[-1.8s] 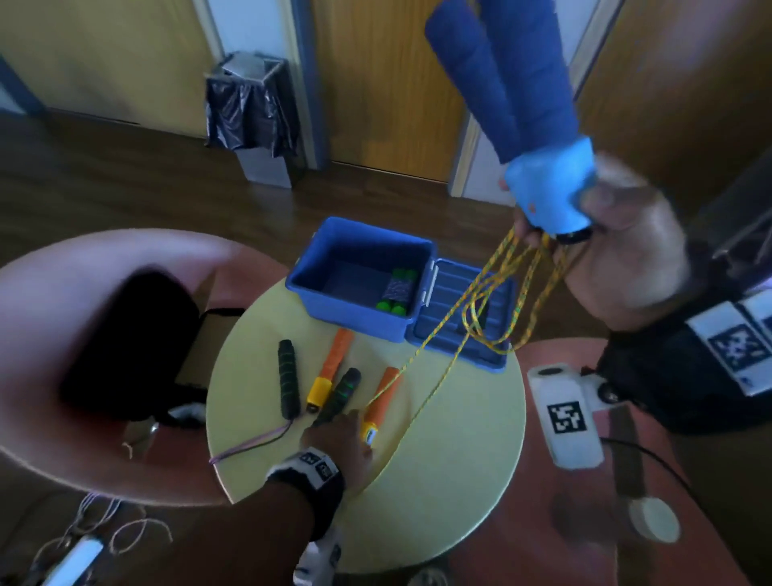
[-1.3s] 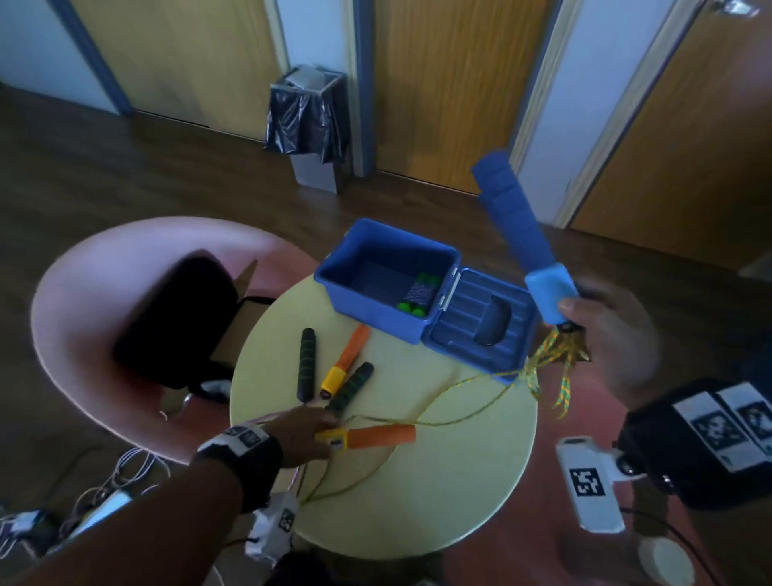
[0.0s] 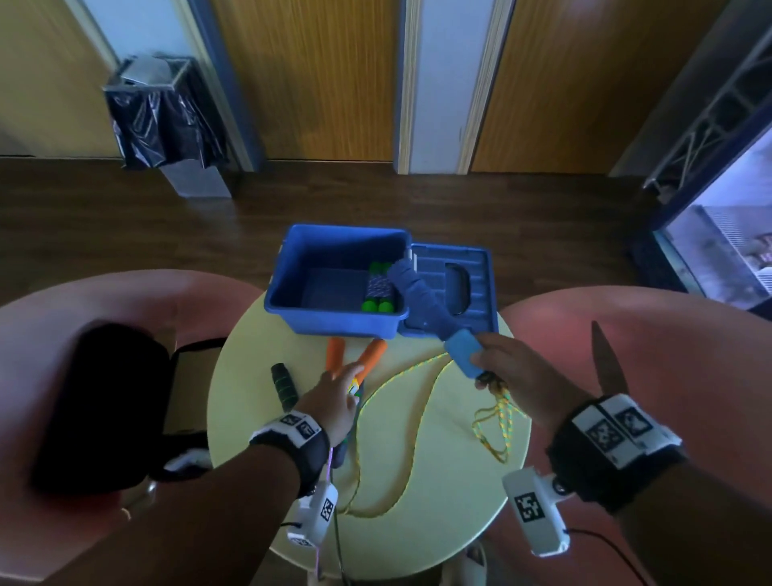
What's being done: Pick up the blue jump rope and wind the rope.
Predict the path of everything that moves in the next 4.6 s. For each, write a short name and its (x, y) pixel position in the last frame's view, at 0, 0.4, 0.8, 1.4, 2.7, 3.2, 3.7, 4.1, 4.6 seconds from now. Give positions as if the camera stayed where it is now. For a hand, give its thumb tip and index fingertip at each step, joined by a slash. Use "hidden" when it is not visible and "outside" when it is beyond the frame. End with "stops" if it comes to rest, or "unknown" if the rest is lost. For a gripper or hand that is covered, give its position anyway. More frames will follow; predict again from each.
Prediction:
blue jump rope with yellow cord: (437, 318) (410, 323) (422, 312) (483, 314) (573, 508) (626, 538) (593, 574) outside (625, 559)
orange and yellow jump rope handle: (367, 362) (399, 418) (399, 418) (399, 418) (399, 418) (399, 418) hidden hidden hidden
left hand: (354, 396)/(365, 363) (384, 420)/(369, 382) (401, 426)/(386, 397) (436, 365)/(432, 372) outside/(564, 547) (636, 536)/outside (640, 556)/(650, 552) outside outside/(545, 517)
right hand: (470, 356)/(461, 361) (442, 357)/(438, 365) (455, 351)/(446, 357) (516, 361)/(491, 364) outside/(567, 545) outside outside outside/(683, 542) (734, 482)/(679, 481)

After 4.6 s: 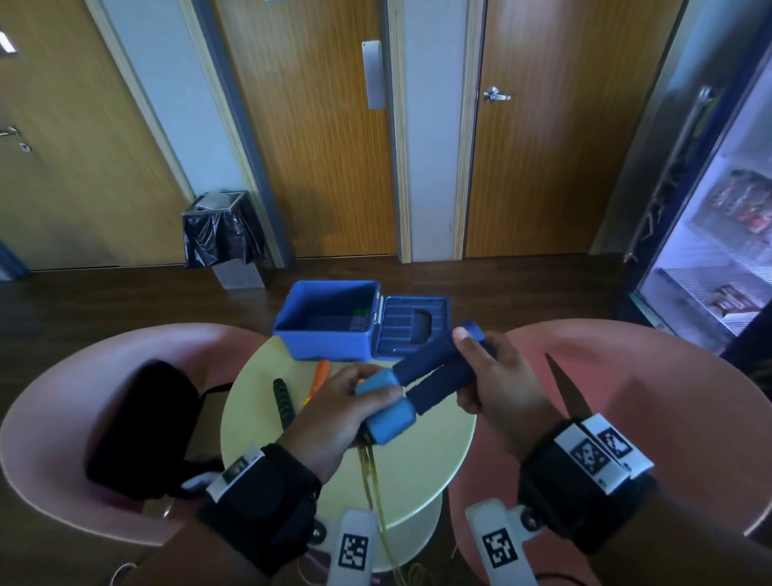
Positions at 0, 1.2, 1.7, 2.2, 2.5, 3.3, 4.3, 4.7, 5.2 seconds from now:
blue jump rope with yellow cord: (422, 382) (425, 375) (422, 376) (428, 389) (423, 392) (444, 380) (504, 370) (467, 429) (443, 471)
left hand: (407, 390)/(392, 377) (383, 344)/(397, 341) (365, 352)/(385, 341) (357, 356)/(389, 351) (337, 356)/(387, 355) (359, 356)/(391, 366) (437, 429)/(404, 451) (436, 381)/(403, 386) (400, 372)/(385, 393)
right hand: (458, 326)/(457, 347) (429, 395)/(437, 369) (421, 401)/(431, 370) (425, 413)/(437, 383) (420, 415)/(435, 385) (435, 408)/(448, 398) (498, 381)/(514, 374) (484, 433)/(478, 411) (443, 514)/(448, 473)

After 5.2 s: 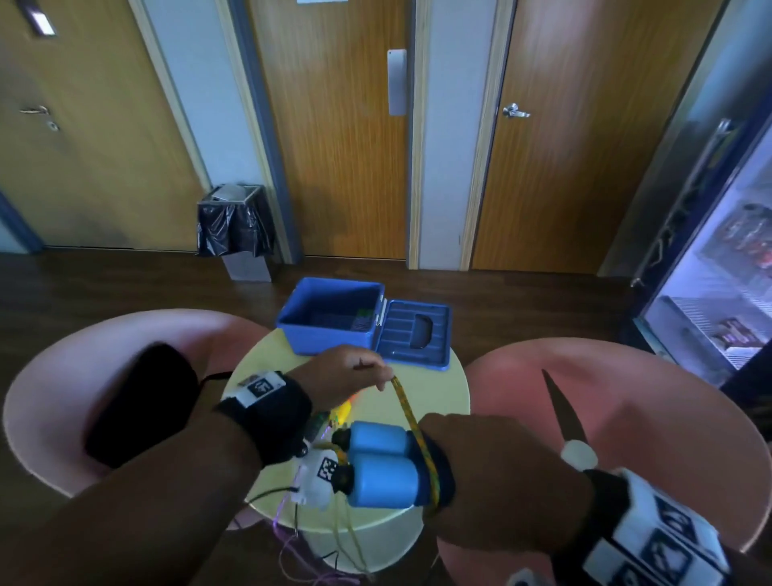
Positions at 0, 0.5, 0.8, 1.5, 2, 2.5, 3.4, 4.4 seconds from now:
blue jump rope with yellow cord: (429, 469) (458, 455) (496, 342) (473, 344) (429, 447) (442, 435) (447, 357) (437, 360)
left hand: (397, 371)/(380, 391) (348, 358)/(330, 382) (369, 408)/(374, 423) (456, 398)/(446, 430) (422, 409)/(422, 407) (431, 371)/(426, 387) (435, 368)/(425, 381) (431, 366)/(443, 408)
right hand: (425, 507)/(433, 470) (463, 482)/(473, 455) (489, 369)/(496, 353) (487, 356)/(491, 341) (453, 452)/(438, 430) (454, 458)/(459, 428) (446, 380)/(465, 356) (443, 405)/(454, 376)

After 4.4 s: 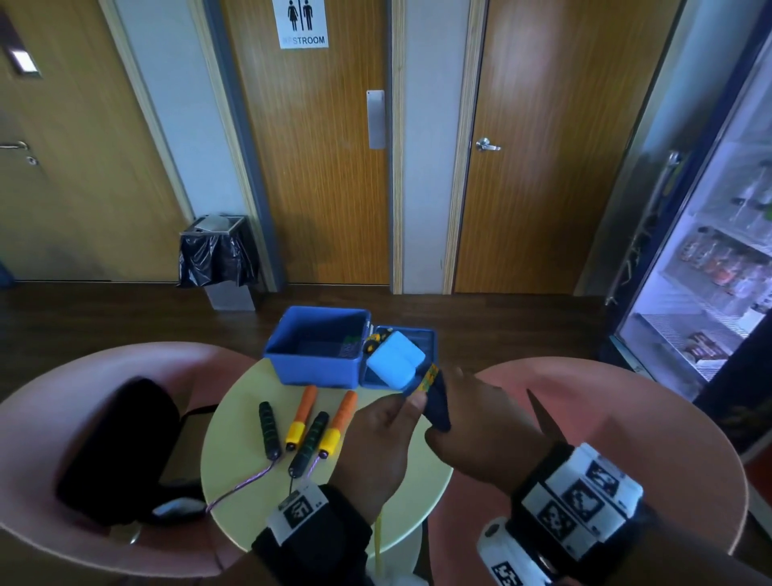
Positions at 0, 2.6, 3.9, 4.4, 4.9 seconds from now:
blue jump rope with yellow cord: (425, 383) (406, 392) (407, 448) (417, 440) (398, 377)
left hand: (419, 389)/(432, 430) (368, 371)/(385, 372) (406, 420)/(393, 425) (412, 396)/(394, 412) (379, 368)/(374, 380)
right hand: (432, 427)/(441, 398) (420, 421)/(419, 381) (430, 434)/(417, 421) (443, 444)/(432, 405) (417, 397)/(434, 373)

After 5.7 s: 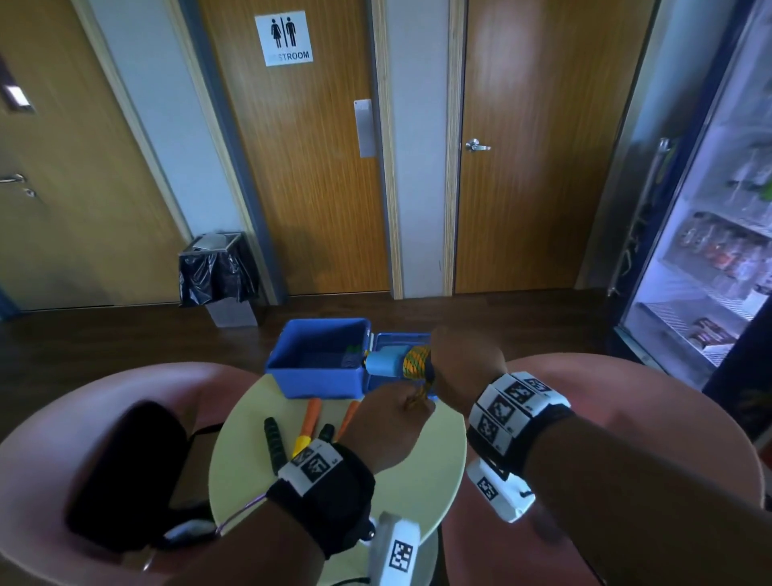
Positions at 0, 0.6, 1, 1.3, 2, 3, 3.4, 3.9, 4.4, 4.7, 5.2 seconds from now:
blue jump rope with yellow cord: (414, 362) (422, 439) (431, 428) (428, 414) (436, 398) (443, 399) (405, 359) (370, 349) (351, 348) (312, 328) (278, 317)
left hand: (429, 399)/(412, 419) (427, 416)/(417, 416) (433, 400)/(434, 408) (430, 388)/(407, 401) (411, 352)/(406, 378) (399, 345)/(393, 370) (404, 363)/(393, 375) (390, 377)/(403, 391) (363, 399)/(373, 413) (320, 374)/(310, 393) (246, 314)/(250, 304)
right hand: (445, 368)/(445, 345) (449, 419)/(443, 414) (451, 429)/(436, 397) (443, 353)/(449, 372) (457, 341)/(467, 364) (463, 344)/(473, 372) (441, 316)/(438, 345) (414, 334)/(403, 348) (381, 329)/(382, 342) (342, 320)/(346, 327) (313, 313)/(317, 314)

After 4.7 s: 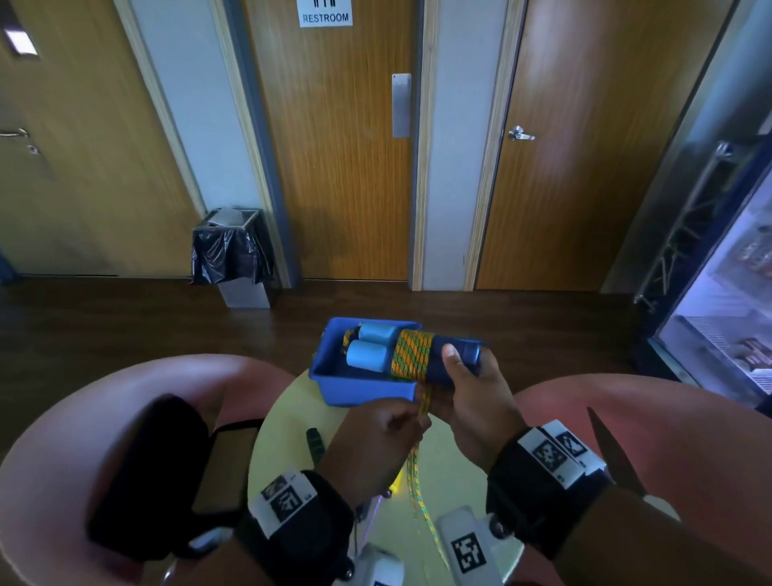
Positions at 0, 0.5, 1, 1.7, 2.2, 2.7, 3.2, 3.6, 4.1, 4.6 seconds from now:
blue jump rope with yellow cord: (410, 354) (366, 336) (387, 340) (475, 313) (509, 335) (534, 380) (551, 356) (527, 314) (515, 310) (526, 341)
left hand: (428, 415)/(417, 440) (336, 334)/(338, 320) (360, 298)/(340, 333) (499, 342)/(508, 361) (527, 353)/(512, 362) (531, 335)/(496, 341) (540, 326)/(535, 341) (557, 339)/(544, 345) (534, 342)/(543, 369) (545, 363)/(547, 382)
right hand: (446, 346)/(442, 351) (403, 331)/(405, 332) (417, 330)/(408, 334) (505, 299)/(490, 316) (521, 332)/(532, 332) (539, 347)/(547, 358) (587, 320)/(553, 330) (572, 287)/(541, 302) (557, 292)/(537, 312) (532, 333)/(544, 334)

